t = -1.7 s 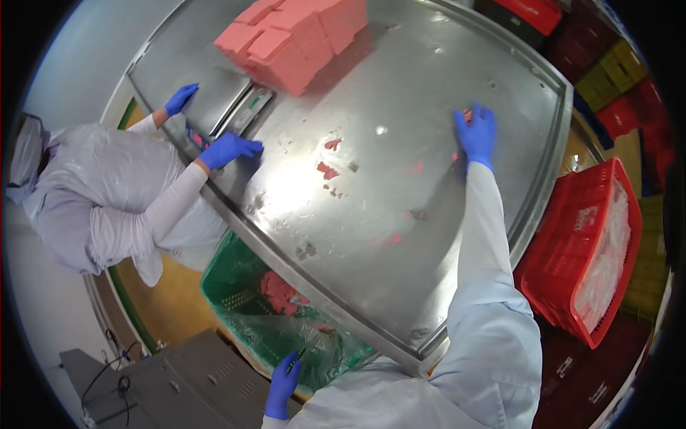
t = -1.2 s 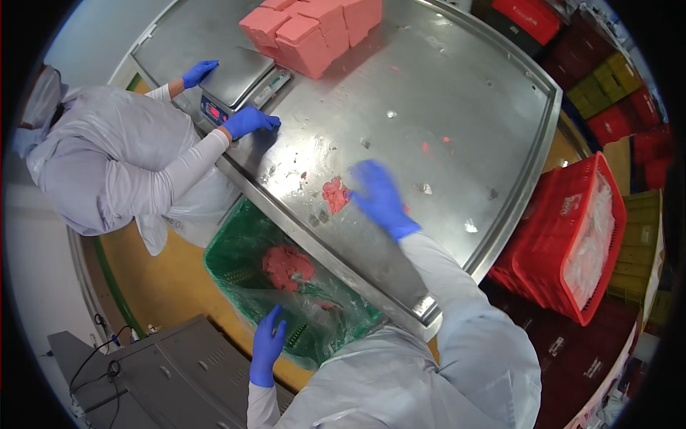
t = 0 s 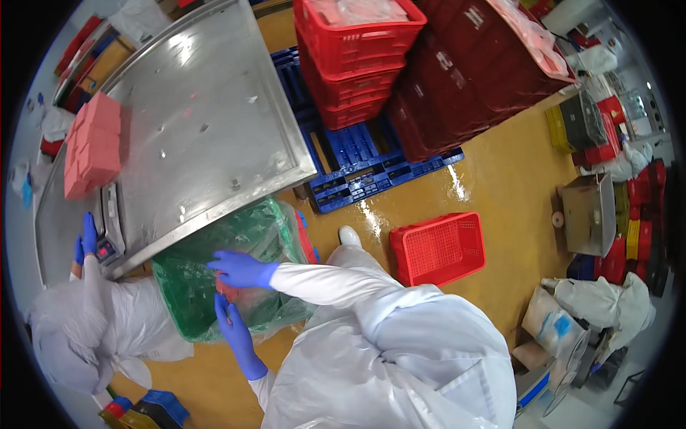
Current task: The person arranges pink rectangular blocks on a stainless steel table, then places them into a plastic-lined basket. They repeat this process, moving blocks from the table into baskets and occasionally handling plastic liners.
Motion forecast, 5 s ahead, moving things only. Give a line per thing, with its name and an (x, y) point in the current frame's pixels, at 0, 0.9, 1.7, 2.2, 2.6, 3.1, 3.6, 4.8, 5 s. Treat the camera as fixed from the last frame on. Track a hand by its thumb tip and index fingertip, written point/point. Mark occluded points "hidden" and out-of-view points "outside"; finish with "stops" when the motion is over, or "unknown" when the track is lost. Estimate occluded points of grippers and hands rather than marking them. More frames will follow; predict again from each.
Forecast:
left hand: (232, 307)/(221, 296) (407, 162)/(408, 149) (381, 131)/(374, 117) (375, 147)/(368, 135) (371, 153)/(365, 141) (371, 155)/(365, 144) (362, 152)/(357, 141) outside/(267, 2) (317, 19)/(309, 16)
right hand: (224, 275)/(215, 266) (467, 263)/(466, 266) (600, 77)/(603, 71) (536, 48)/(534, 43) (534, 47)/(531, 52) (533, 45)/(529, 51) stops

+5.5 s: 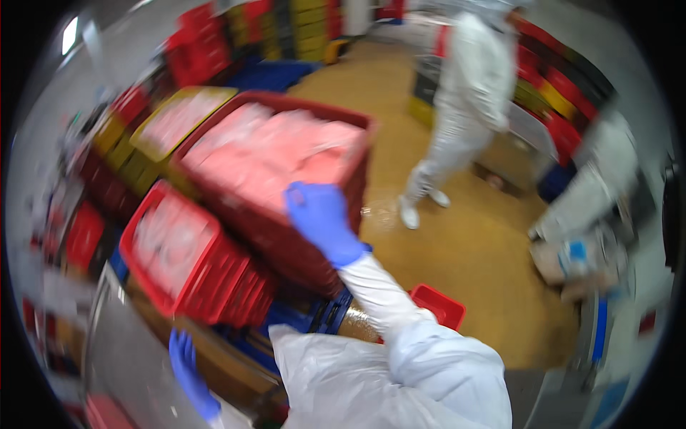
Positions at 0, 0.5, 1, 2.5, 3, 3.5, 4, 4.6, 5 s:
clear plastic basket liner: (171, 245) (190, 237) (165, 230) (189, 251) (179, 242) (177, 253) (179, 246) (178, 241) (168, 245)
left hand: (177, 345)/(177, 330) (178, 268)/(164, 267) (188, 293)/(185, 289) (184, 319)/(188, 320) (166, 299)/(174, 299) (157, 328)/(164, 338) (173, 304)/(170, 313) (167, 291)/(162, 297) (156, 291)/(151, 295)
right hand: (290, 197)/(297, 198) (193, 284)/(195, 281) (205, 283)/(203, 280) (276, 282)/(279, 281) (212, 252)/(205, 239) (221, 261)/(220, 259) (222, 270)/(219, 262) (207, 282)/(207, 279) (196, 294)/(196, 291)

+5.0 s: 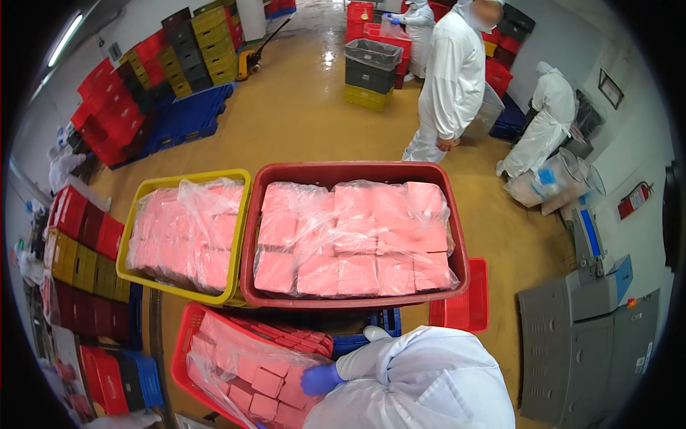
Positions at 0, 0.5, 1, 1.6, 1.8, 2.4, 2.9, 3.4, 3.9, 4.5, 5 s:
clear plastic basket liner: (249, 373) (254, 375) (264, 377) (287, 384) (284, 383) (270, 388) (268, 389) (284, 399) (282, 403) (276, 392) (269, 391)
left hand: (261, 415)/(255, 420) (256, 418)/(247, 417) (272, 420)/(262, 421) (313, 419)/(305, 426) (316, 419)/(308, 428) outside outside unknown
right hand: (316, 393)/(312, 390) (315, 400)/(309, 399) (323, 394)/(318, 394) (342, 378)/(335, 376) (344, 381)/(336, 376) (331, 404)/(327, 399) (324, 406)/(323, 404) (308, 398)/(301, 393) (265, 391)/(266, 385) (308, 367)/(296, 361) (309, 344)/(306, 338)

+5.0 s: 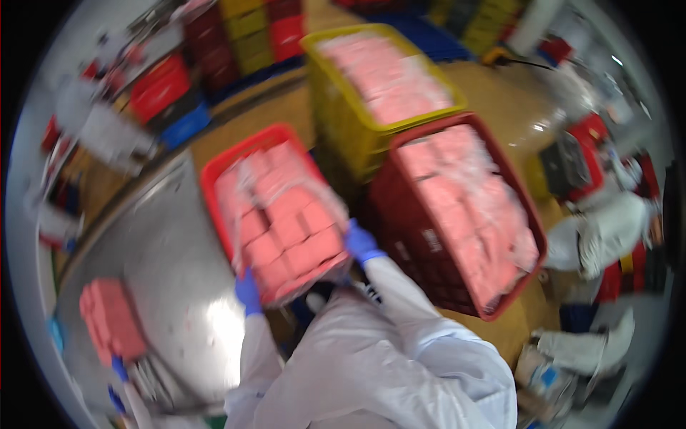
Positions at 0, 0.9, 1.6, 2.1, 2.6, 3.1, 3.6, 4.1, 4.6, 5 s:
clear plastic basket liner: (281, 220) (272, 210) (258, 194) (274, 205) (273, 204) (275, 213) stops
pink sliced meat block: hidden hidden hidden hidden hidden hidden (320, 250) (318, 264) (310, 256) (313, 253)
left hand: (247, 269)/(248, 274) (241, 210)/(234, 204) (212, 177)/(198, 168) (227, 192)/(221, 193) (248, 206)/(243, 205) (232, 237)/(234, 237) (282, 262)/(272, 245) (303, 254)/(303, 245) (320, 235)/(323, 232) (315, 242)/(317, 232)
right hand: (347, 232)/(350, 227) (286, 206)/(287, 187) (271, 132)/(274, 124) (310, 204)/(312, 190) (325, 239)/(327, 228) (327, 244)/(336, 232) (320, 250)/(327, 240) (323, 240)/(325, 236) (313, 235)/(311, 234) (316, 233)/(315, 232)

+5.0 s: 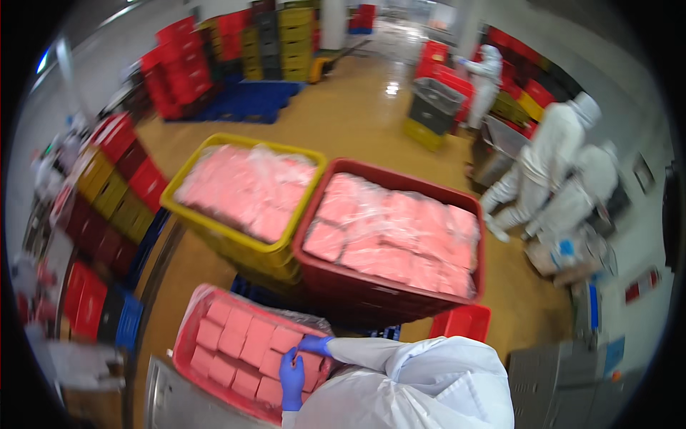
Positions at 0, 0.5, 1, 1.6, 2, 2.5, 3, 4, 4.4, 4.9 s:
pink sliced meat block: (308, 364) (310, 358) (312, 361) (309, 370) (306, 369) (311, 363) (310, 361) outside outside outside
left hand: (302, 358)/(296, 350) (299, 398)/(292, 394) (307, 398)/(307, 399) (305, 398)/(307, 400) (303, 399)/(306, 401) (314, 382)/(299, 380) (303, 375)/(288, 373) outside outside outside
right hand: (295, 348)/(294, 346) (310, 342)/(309, 341) (303, 344)/(301, 350) (282, 371)/(285, 376) (283, 377)/(287, 381) (293, 370)/(297, 373) (300, 363)/(304, 367) outside outside outside

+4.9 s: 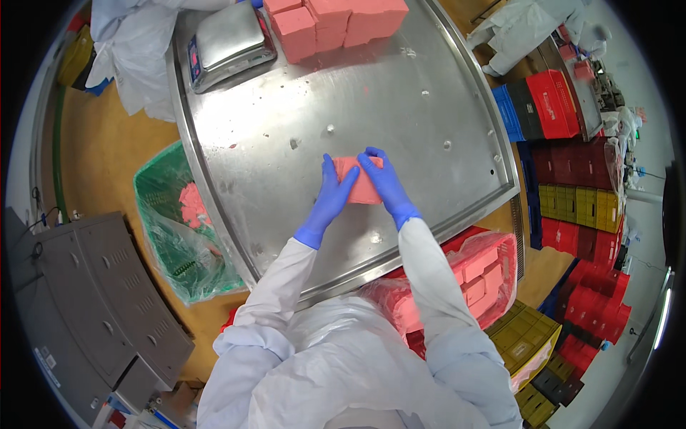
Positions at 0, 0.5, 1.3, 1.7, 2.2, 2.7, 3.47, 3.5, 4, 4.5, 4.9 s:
pink sliced meat block: (358, 179) (332, 155) (309, 60) (302, 51) stops
pink sliced meat block: (419, 323) (419, 323) (419, 323) (419, 323) (409, 321) (429, 321) (432, 333) (433, 333) (485, 305) (415, 195) (393, 181)
small pink meat piece: hidden hidden (303, 47) (249, 62) (294, 229) (288, 231) stops
left hand: (355, 170)/(326, 156) (337, 158)/(309, 138) (308, 46)/(313, 37) (269, 63)/(268, 61) (348, 249)/(350, 225) (404, 320)/(412, 303) (417, 327)/(415, 307) (418, 327)/(415, 307) (417, 255)/(426, 242) (362, 169)/(375, 165) (351, 178)/(353, 171)
right hand: (363, 157)/(368, 150) (357, 145)/(347, 138) (431, 352)/(431, 351) (408, 332)/(406, 326) (390, 301)/(384, 294) (393, 300)/(384, 294) (410, 309)/(399, 302) (411, 309)/(400, 301) (507, 304)/(501, 285) (429, 189)/(427, 171) (404, 174)/(403, 165)

